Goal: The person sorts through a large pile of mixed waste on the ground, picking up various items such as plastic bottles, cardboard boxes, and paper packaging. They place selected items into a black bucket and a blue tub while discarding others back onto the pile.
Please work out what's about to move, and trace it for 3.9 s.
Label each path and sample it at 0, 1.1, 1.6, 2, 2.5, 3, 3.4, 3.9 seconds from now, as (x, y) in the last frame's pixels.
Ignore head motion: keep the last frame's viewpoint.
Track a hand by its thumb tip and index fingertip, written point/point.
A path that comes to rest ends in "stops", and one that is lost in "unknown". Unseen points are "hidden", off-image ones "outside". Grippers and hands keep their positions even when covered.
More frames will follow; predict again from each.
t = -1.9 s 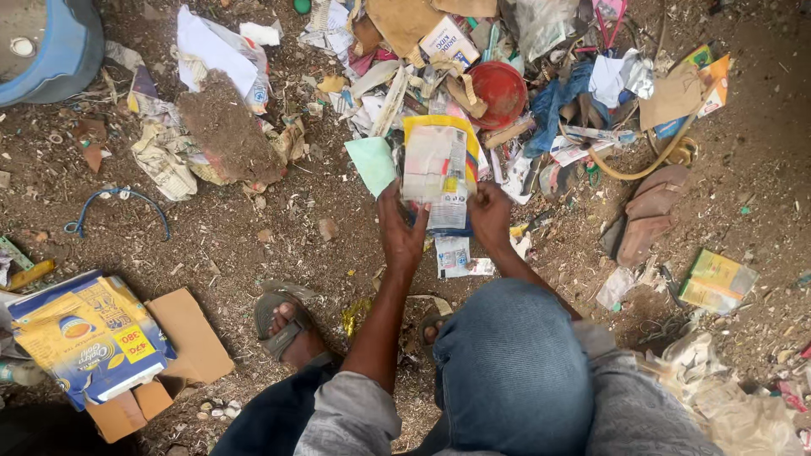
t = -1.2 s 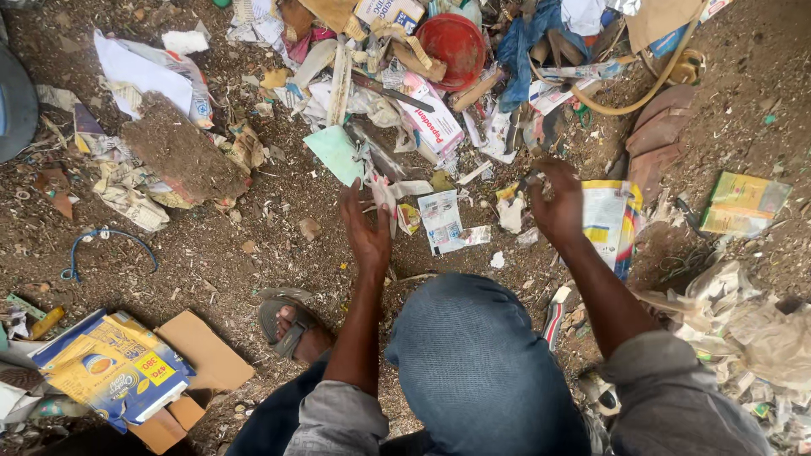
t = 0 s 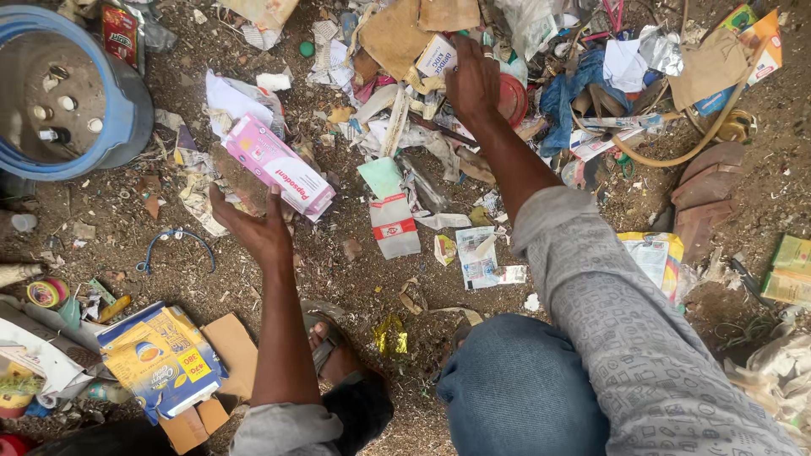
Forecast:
small white and blue carton: (437, 58) (232, 165) stops
brown cardboard tube: (475, 165) (476, 170) (432, 223) (417, 220) (388, 209) (213, 232) (153, 355) (149, 375)
brown cardboard tube: (519, 136) (519, 136) (519, 136) (513, 158) (406, 219) (222, 230) (169, 349) (173, 364)
left hand: (284, 186)/(212, 182) (329, 207)/(288, 196) (448, 230)/(441, 214) (434, 223)/(425, 209) (413, 206)/(393, 191) (244, 224)/(211, 227) (191, 317)/(114, 365) (286, 226)/(227, 227)
right hand: (446, 59)/(448, 22) (477, 185)/(482, 153) (477, 195)/(475, 175) (513, 176)/(522, 145) (442, 230)/(437, 214) (461, 221)/(459, 204) (494, 233)/(495, 216) (441, 206)/(447, 157)

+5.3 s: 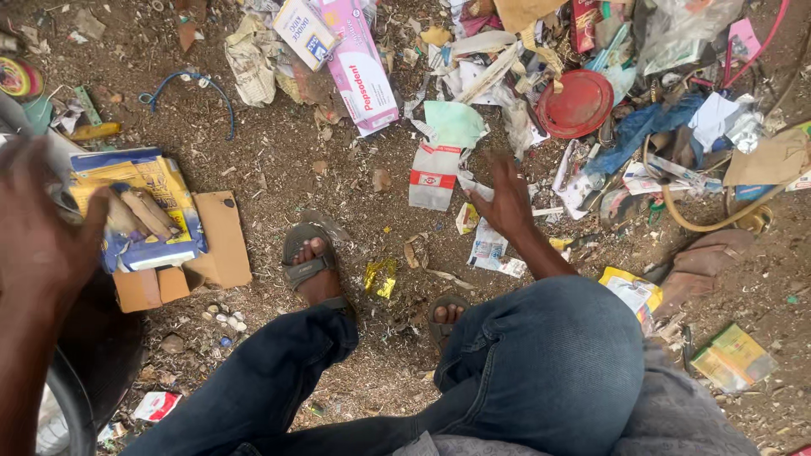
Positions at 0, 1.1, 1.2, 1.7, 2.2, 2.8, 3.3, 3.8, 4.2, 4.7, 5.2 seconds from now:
white wrapper with red stripe: (433, 177) (413, 266) (424, 265) (524, 265) (461, 296) (468, 267) stops
pale green paper: (454, 124) (454, 124) (454, 124) (454, 124) (454, 124) (454, 124) (454, 124) (454, 124) (454, 124) (454, 124) (426, 150)
crumpled white paper scraps: hidden (527, 222) (516, 220) (572, 278) (528, 269) (535, 282) (518, 205) (561, 249) (548, 226) (538, 243) (424, 159)
white and blue sachet: (489, 246) (489, 246) (489, 246) (550, 270) hidden hidden hidden hidden hidden (498, 259) (498, 259)
right hand: (469, 189)/(489, 144) (528, 232)/(529, 214) (507, 240)/(506, 216) (557, 274)/(556, 267) (516, 283)/(546, 260) (539, 288)/(536, 264) (525, 238)/(509, 224) (548, 257)/(551, 235) (531, 236)/(534, 211) (522, 246)/(535, 224) (410, 166)/(418, 128)

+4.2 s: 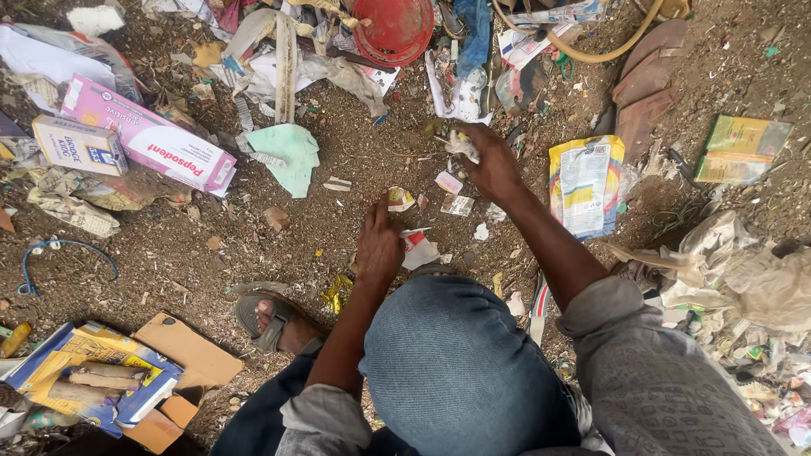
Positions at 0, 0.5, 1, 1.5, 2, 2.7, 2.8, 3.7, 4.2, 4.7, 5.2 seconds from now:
pale green paper: (285, 156) (285, 156) (275, 168) (233, 159) (58, 149) (58, 149) (58, 149) (58, 149) (58, 149) hidden hidden
crumpled white paper scraps: (461, 144) (464, 167) (289, 171) (245, 146) (99, 147) (99, 147) (99, 147) (99, 147) hidden hidden hidden
red plastic lid: (392, 27) (392, 27) (392, 27) (392, 27) (392, 27) (392, 27) (392, 27) (392, 27) (392, 27) (398, 30) (359, 169)
crumpled clear plastic wrap: (357, 86) (357, 86) (357, 86) (357, 86) (357, 86) (356, 95) (381, 125) (379, 133) stops
thin dark strip: hidden hidden hidden hidden hidden hidden (411, 98) (467, 170) (614, 198) stops
left hand: (394, 238)/(400, 231) (397, 234)/(395, 200) (280, 178)/(258, 152) (220, 178)/(211, 159) (196, 155)/(125, 136) (239, 150)/(172, 140) (336, 159)/(280, 138) (426, 184)/(412, 157) (381, 186)/(355, 155) (383, 183)/(354, 155) (330, 163)/(331, 159)
right hand: (455, 161)/(443, 136) (455, 176)/(451, 148) (285, 183)/(264, 144) (225, 162)/(229, 117) (154, 118)/(127, 56) (376, 92)/(375, 50) (411, 122)/(415, 96) (476, 193)/(467, 192) (515, 144)/(518, 122) (416, 31)/(423, 11) (398, 149)/(390, 128)

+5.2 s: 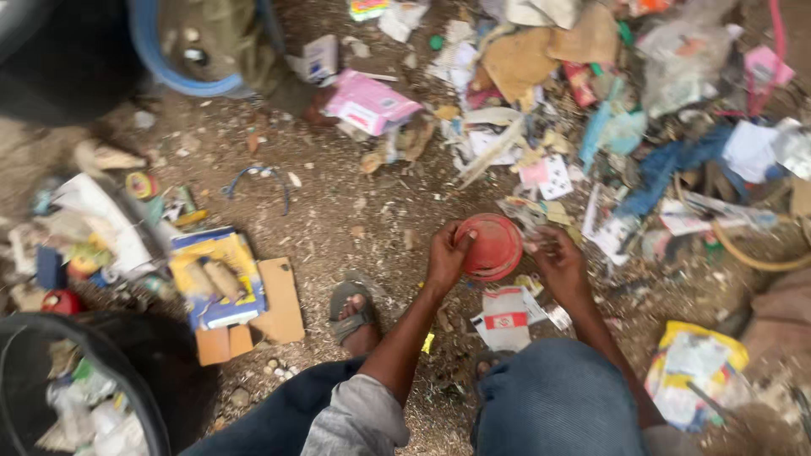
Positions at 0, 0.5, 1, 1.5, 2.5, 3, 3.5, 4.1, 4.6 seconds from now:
white wrapper with red stripe: (506, 318) (506, 318) (506, 318) (506, 318) (506, 318) (506, 318) (506, 318) (501, 314) (549, 310)
red plastic lid: (488, 247) (231, 130) hidden hidden hidden hidden hidden hidden hidden
crumpled clear plastic wrap: (526, 215) (526, 215) (528, 221) (538, 238) (488, 257) (568, 331) outside outside outside
left hand: (472, 230)/(473, 228) (201, 136)/(207, 138) (229, 119)/(191, 114) (443, 224)/(436, 213) (489, 269)/(462, 257) (478, 305)/(476, 288) (437, 281)/(437, 272) (434, 339)/(414, 300) (423, 312)/(429, 302)
right hand: (533, 249)/(535, 229) (537, 231)/(538, 212) (535, 217)/(545, 186) (528, 245)/(533, 222) (491, 196)/(499, 141) (572, 344)/(571, 327) (788, 441)/outside (487, 329)/(513, 283) (542, 310)/(541, 305)

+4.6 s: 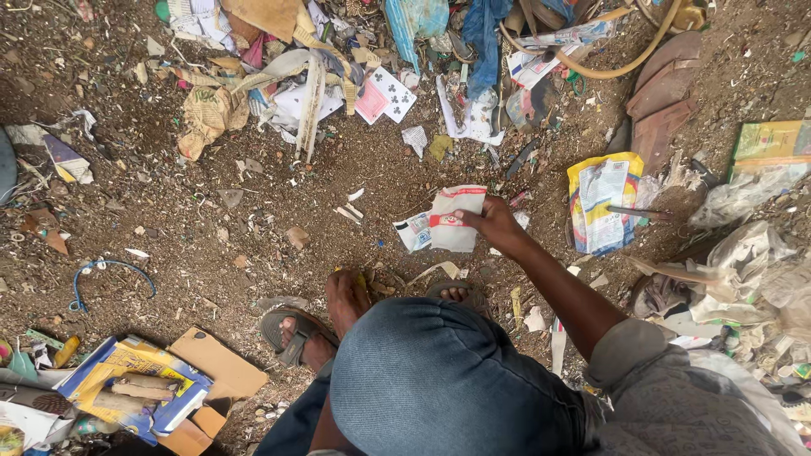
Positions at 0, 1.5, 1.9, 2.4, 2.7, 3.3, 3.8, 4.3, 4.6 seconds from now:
white wrapper with red stripe: (456, 219) (318, 258) (170, 341) (179, 407) (240, 360) (255, 320) (223, 337) (226, 279) (237, 273)
white and blue sachet: (414, 232) (343, 236) (215, 311) (194, 378) (193, 372) (192, 357) (196, 433) (190, 408) (166, 416)
small yellow and white wrapper: hidden (459, 209) (452, 182) (442, 146) (395, 137) (210, 151) (162, 185) stops
left hand: (355, 284)/(355, 272) (308, 254)/(308, 254) (161, 335)/(156, 339) (174, 401)/(173, 394) (242, 347)/(244, 351) (271, 293)/(264, 283) (247, 297)/(235, 288) (259, 309)/(253, 297) (244, 311)/(244, 309)
right hand: (458, 215)/(457, 210) (464, 213)/(464, 202) (516, 243)/(512, 241) (449, 174)/(446, 164) (403, 145)/(386, 125) (200, 156)/(204, 146) (252, 295)/(228, 268) (252, 233)/(247, 232) (252, 230)/(255, 228)

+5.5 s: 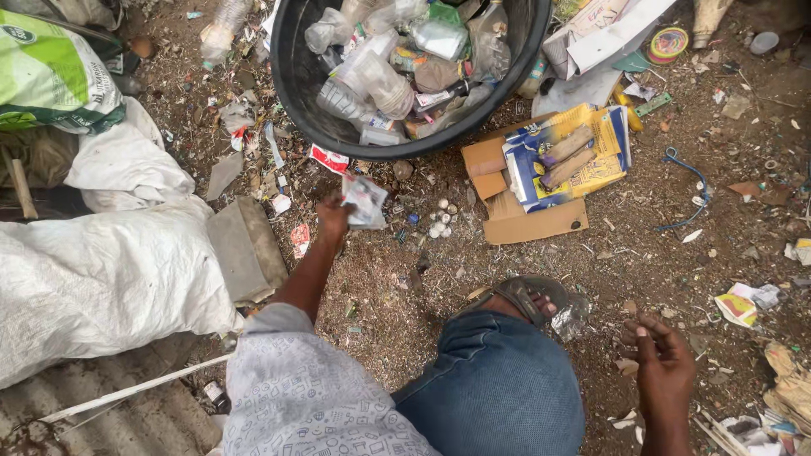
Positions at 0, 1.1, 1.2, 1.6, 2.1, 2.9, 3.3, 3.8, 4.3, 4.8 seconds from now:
crumpled tan paper: (797, 405) (797, 405) (785, 391) outside outside outside outside (726, 455) outside (724, 431)
playing cards: outside outside outside outside outside outside outside outside outside (683, 422)
left hand: (356, 199)/(352, 187) (624, 325)/(632, 318) (640, 342)/(654, 335) outside outside (739, 449)/outside (719, 432)/outside (684, 446)/(705, 449) outside (695, 431)/(699, 421)
right hand: (643, 334)/(642, 320) (761, 432)/outside (764, 413)/(800, 394) outside outside outside outside outside outside outside

